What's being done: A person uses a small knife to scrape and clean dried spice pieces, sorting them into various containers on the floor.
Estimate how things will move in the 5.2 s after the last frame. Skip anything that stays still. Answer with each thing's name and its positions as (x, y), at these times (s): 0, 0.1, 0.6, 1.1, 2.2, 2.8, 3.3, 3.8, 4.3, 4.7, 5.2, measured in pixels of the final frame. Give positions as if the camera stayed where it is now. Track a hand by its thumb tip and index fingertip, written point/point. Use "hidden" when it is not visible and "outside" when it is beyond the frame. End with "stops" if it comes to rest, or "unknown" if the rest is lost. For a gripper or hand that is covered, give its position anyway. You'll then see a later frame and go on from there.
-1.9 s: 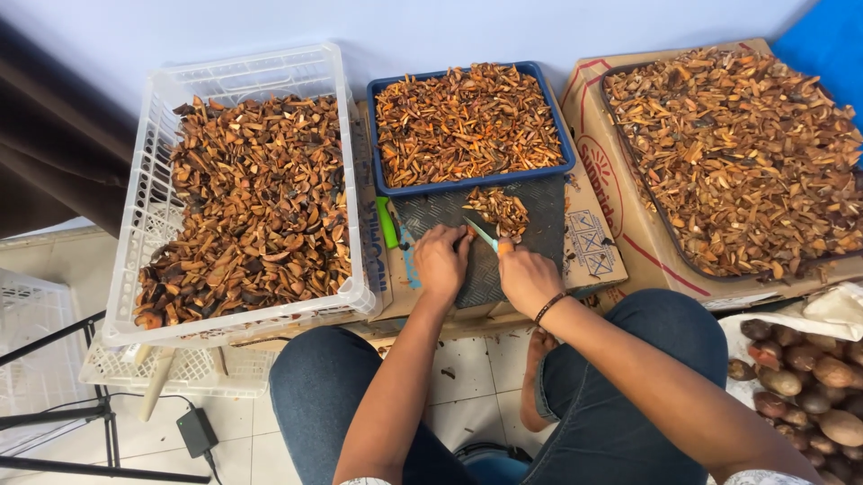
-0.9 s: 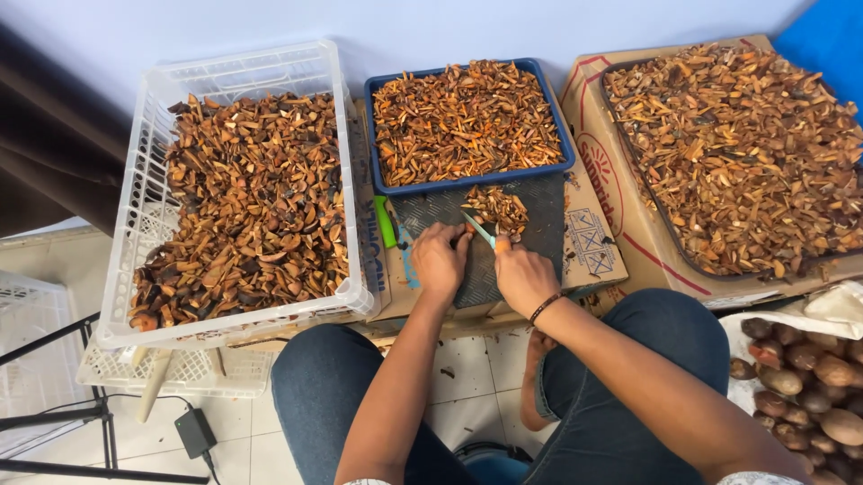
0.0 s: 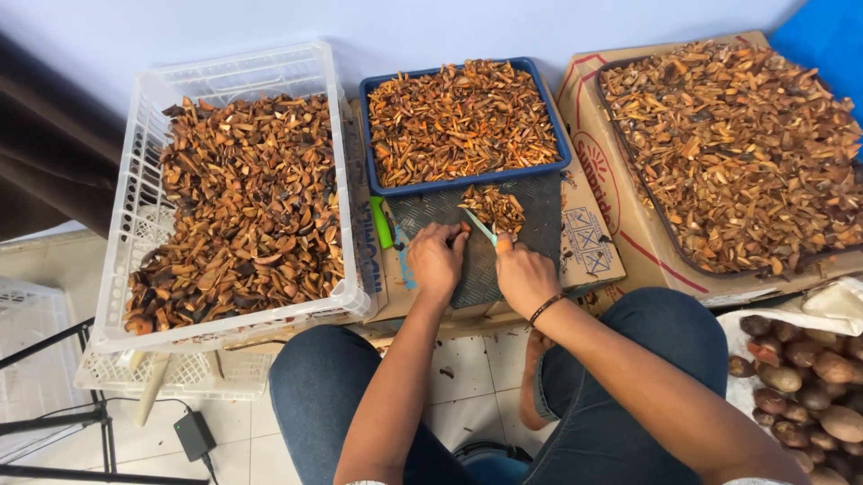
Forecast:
small knife with light blue blade and orange handle: (492, 237) (489, 238) (486, 240) (488, 243) (486, 238) (482, 239) (477, 241) (496, 243) (492, 243) (484, 245) (474, 245)
left hand: (467, 237)/(459, 231) (469, 236)/(461, 230) (467, 236)/(463, 235) (463, 235)/(459, 235) (464, 235)/(460, 235) (465, 236)/(461, 236) (462, 235)/(457, 236) (462, 234)/(457, 219) (457, 235)/(451, 220) stops
right hand: (503, 257)/(506, 238) (500, 256)/(504, 239) (495, 260)/(501, 243) (503, 260)/(504, 245) (495, 254)/(500, 235) (493, 255)/(497, 240) (492, 255)/(494, 241) (504, 254)/(513, 267) (502, 260)/(508, 264) (493, 264)/(496, 243) (489, 261)/(489, 240)

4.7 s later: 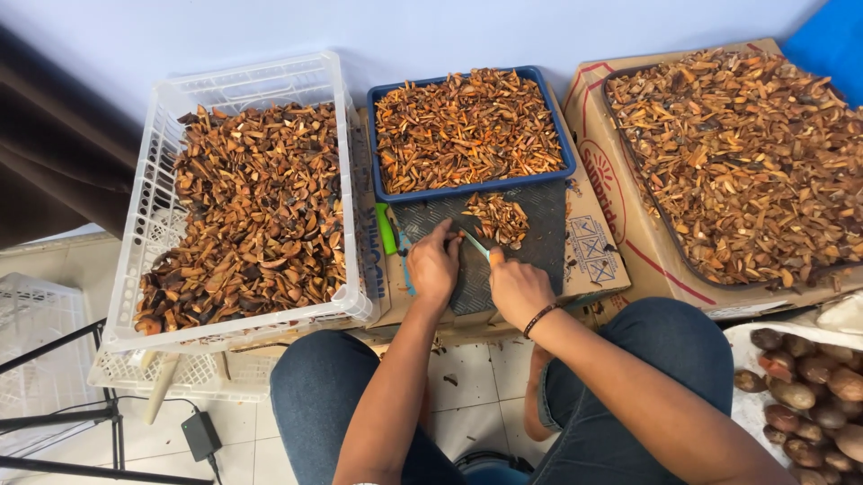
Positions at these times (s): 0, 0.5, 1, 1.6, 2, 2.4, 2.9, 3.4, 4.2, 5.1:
small knife with light blue blade and orange handle: (488, 252) (478, 252) (477, 249) (486, 245) (482, 251) (477, 249) (486, 253) (508, 254) (519, 248) (496, 263)
brown dried spice piece: hidden hidden hidden hidden hidden hidden hidden hidden (473, 234) (442, 218)
left hand: (458, 244)/(450, 223) (456, 243)/(451, 227) (455, 242)/(450, 227) (454, 241)/(450, 228) (455, 243)/(451, 228) (454, 243)/(452, 228) (454, 242)/(451, 227) (460, 245)/(454, 228) (471, 246)/(474, 224) (442, 224)/(439, 208)
right hand: (497, 271)/(501, 250) (493, 268)/(494, 247) (492, 266)/(491, 245) (492, 257)/(499, 245) (490, 265)/(496, 255) (489, 265)/(493, 251) (501, 271)/(500, 254) (510, 261)/(521, 262) (526, 257)/(525, 243) (503, 270)/(510, 274)

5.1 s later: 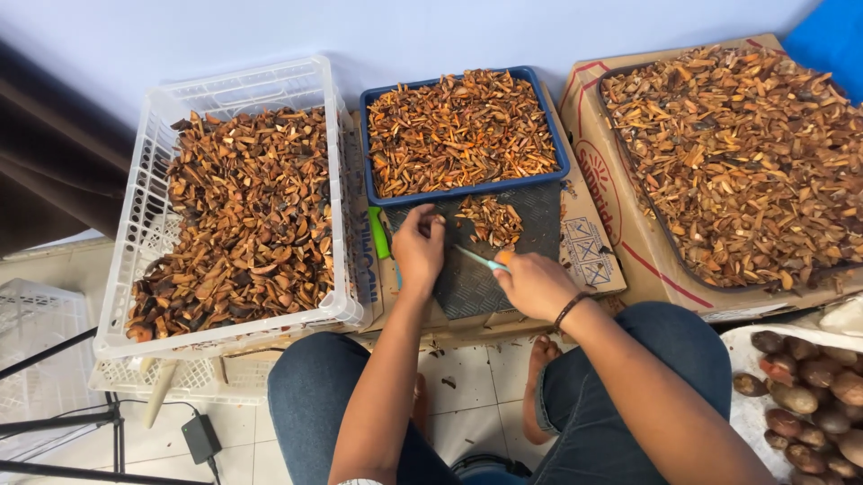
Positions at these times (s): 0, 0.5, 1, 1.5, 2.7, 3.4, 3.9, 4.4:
small knife with light blue blade and orange handle: (491, 264) (495, 253) (474, 249) (473, 246) (483, 238) (475, 249) stops
brown dried spice piece: (437, 220) (445, 234) (447, 234) (454, 235) stops
left hand: (437, 226)/(433, 210) (441, 233)/(443, 228) (445, 241)/(443, 232) (453, 240)/(449, 238) (456, 241)/(453, 234) (456, 242)/(452, 237) stops
right hand: (498, 271)/(505, 275) (496, 262)/(511, 274) (477, 263)/(485, 253) (476, 262)/(485, 272) (490, 248)/(495, 241) (485, 269)/(490, 251) (481, 264)/(484, 247) (484, 270)/(488, 256)

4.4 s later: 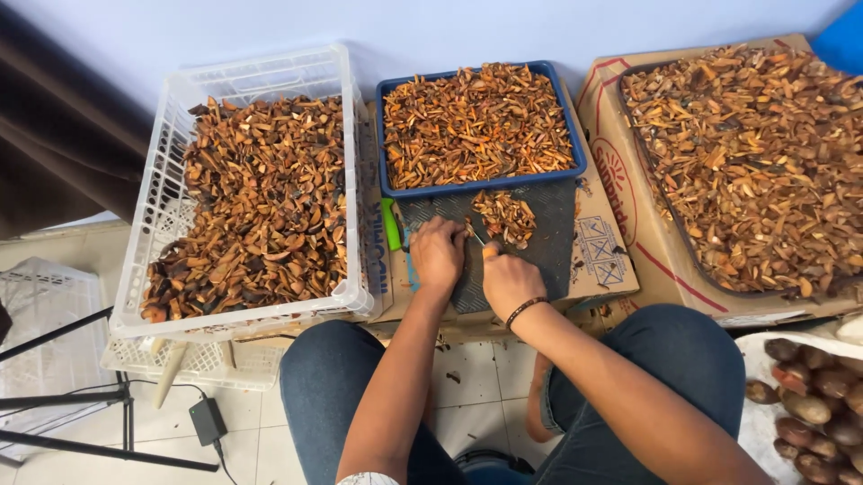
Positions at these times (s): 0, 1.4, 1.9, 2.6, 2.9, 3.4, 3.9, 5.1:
right hand: (496, 265)/(500, 251) (496, 259)/(500, 253) (496, 257)/(501, 251) (495, 256)/(505, 247) (497, 255)/(506, 244) (504, 251)/(518, 266) (499, 255)/(511, 249) (497, 261)/(502, 252)

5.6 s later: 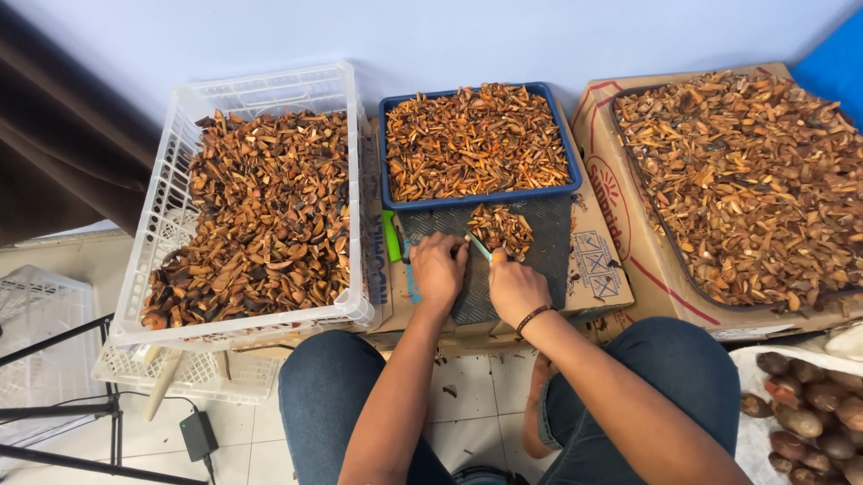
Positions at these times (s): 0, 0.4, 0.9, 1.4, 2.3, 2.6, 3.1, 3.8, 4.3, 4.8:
small knife with light blue blade and orange handle: (489, 253) (486, 253) (484, 256) (519, 246) (526, 241) (525, 241) (522, 244) (521, 248) (490, 272) (508, 252)
brown dried spice piece: hidden hidden hidden hidden hidden hidden (481, 238) (491, 239) (444, 233) (456, 241)
left hand: (466, 247)/(463, 246) (466, 247)/(463, 245) (465, 247)/(463, 245) (467, 247)/(470, 241) (494, 251)/(489, 247) (492, 250)/(489, 246) (475, 244)/(477, 237) (486, 251)/(490, 235) (446, 238)/(440, 221) (457, 248)/(458, 233)
right hand: (494, 265)/(505, 259) (492, 269)/(500, 260) (493, 271)/(499, 263) (524, 252)/(537, 267) (531, 248)/(544, 259) (533, 249)/(546, 262) (527, 251)/(541, 261) (527, 254)/(541, 267) (490, 276)/(506, 290) (510, 258)/(523, 277)

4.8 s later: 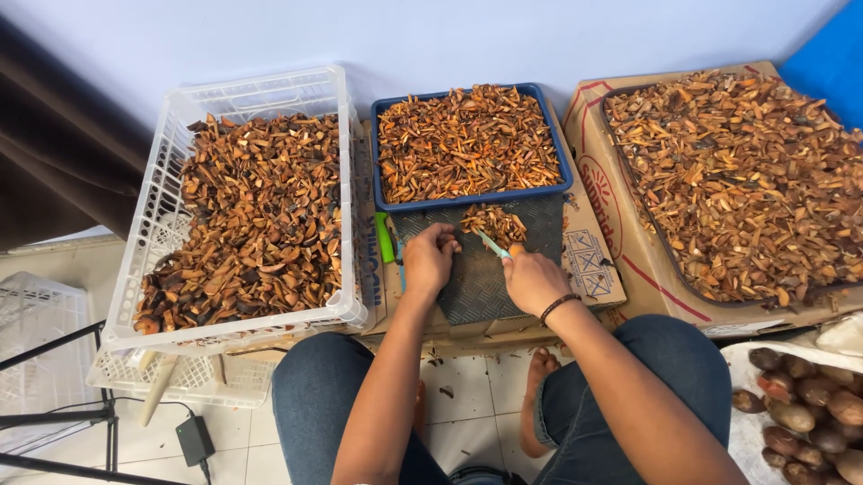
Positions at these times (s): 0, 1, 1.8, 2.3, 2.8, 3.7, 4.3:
small knife with light blue blade and orange handle: (503, 252) (479, 261) (477, 253) (482, 255) (474, 258) (482, 257) (474, 257)
right hand: (505, 258)/(519, 276) (483, 272)/(495, 288) (488, 269)/(494, 263) (490, 269)/(498, 260) (488, 272)/(493, 267) (487, 267)/(497, 261) (488, 270)/(491, 265)

